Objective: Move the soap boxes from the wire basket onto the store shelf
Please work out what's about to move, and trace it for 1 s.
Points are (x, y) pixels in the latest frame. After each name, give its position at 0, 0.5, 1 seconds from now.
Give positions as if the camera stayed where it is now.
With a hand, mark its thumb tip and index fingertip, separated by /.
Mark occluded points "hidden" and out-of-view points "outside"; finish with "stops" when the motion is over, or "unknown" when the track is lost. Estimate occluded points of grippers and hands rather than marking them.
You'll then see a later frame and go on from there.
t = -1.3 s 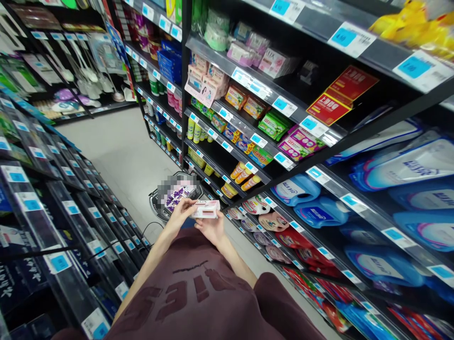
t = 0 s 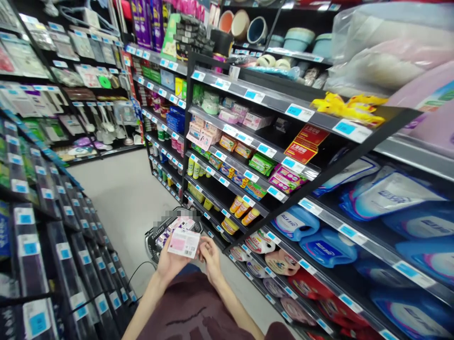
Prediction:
left hand: (173, 231)/(191, 233) (170, 234)/(186, 232) (188, 243)/(171, 226)

